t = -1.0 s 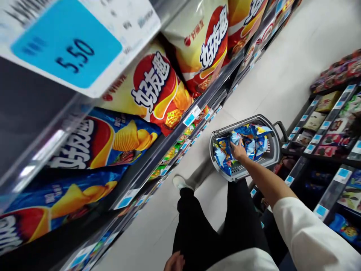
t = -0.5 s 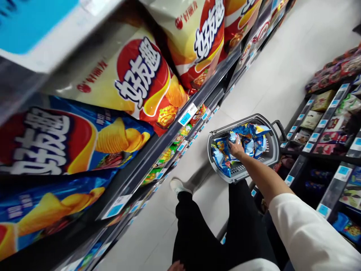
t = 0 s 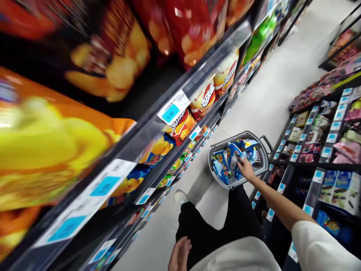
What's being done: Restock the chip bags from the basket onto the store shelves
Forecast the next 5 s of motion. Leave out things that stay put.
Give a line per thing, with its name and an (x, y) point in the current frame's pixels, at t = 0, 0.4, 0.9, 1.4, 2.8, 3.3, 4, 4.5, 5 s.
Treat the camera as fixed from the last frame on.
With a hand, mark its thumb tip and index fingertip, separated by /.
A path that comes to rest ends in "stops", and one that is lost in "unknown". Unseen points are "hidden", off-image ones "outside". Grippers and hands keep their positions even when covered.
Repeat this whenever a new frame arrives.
blue Orion chip bag: (234, 157) (247, 197) (192, 225) outside (167, 268) (178, 251) (185, 245) (189, 222) (194, 215)
right hand: (238, 161)/(236, 157) (269, 219)/(263, 191) unknown

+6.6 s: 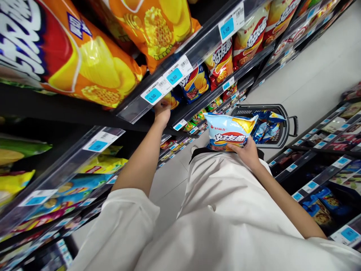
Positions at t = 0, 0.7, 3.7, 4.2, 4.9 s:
blue Orion chip bag: (230, 132) (178, 109) hidden (172, 110) (174, 111)
left hand: (170, 105)/(168, 103) (179, 127)/(175, 121) unknown
right hand: (227, 144)/(235, 134) (180, 114)/(184, 102) (156, 106)/(164, 91) (205, 119)/(214, 102) (247, 138)/(252, 131)

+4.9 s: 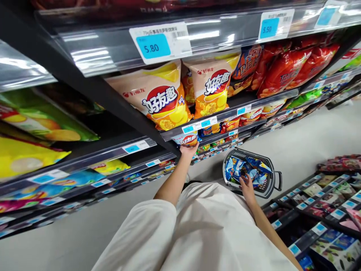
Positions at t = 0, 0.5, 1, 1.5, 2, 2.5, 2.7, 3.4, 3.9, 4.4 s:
blue Orion chip bag: hidden hidden hidden hidden hidden hidden (258, 169) (257, 176) (255, 177) (235, 152)
left hand: (185, 142)/(189, 137) (193, 145)/(196, 142) (186, 136)/(188, 129) (185, 136)/(188, 131) (199, 174)/(203, 170) (199, 191)/(201, 190) (200, 187)/(200, 188) (223, 167)/(222, 166) (241, 171)/(244, 167) (227, 164)/(220, 151)
right hand: (240, 177)/(244, 173) (241, 177)/(245, 174) (239, 178)/(242, 175) (238, 182)/(240, 179) (238, 176)/(238, 178) unknown

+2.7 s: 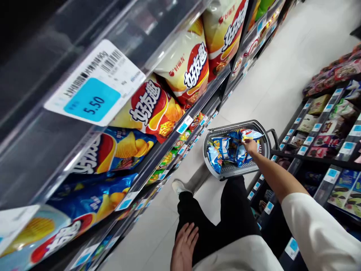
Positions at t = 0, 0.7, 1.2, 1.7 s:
blue Orion chip bag: (248, 140) (255, 216) outside outside
left hand: (183, 230)/(186, 223) (181, 242)/(186, 216) outside/(219, 251) outside/(136, 250)
right hand: (242, 138)/(243, 140) (297, 222)/(306, 208) unknown

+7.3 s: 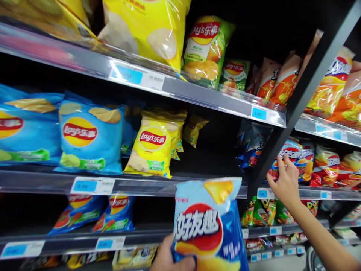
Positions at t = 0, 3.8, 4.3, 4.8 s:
blue Orion chip bag: (208, 226) (275, 161) stops
right hand: (267, 170)/(278, 154) outside outside outside

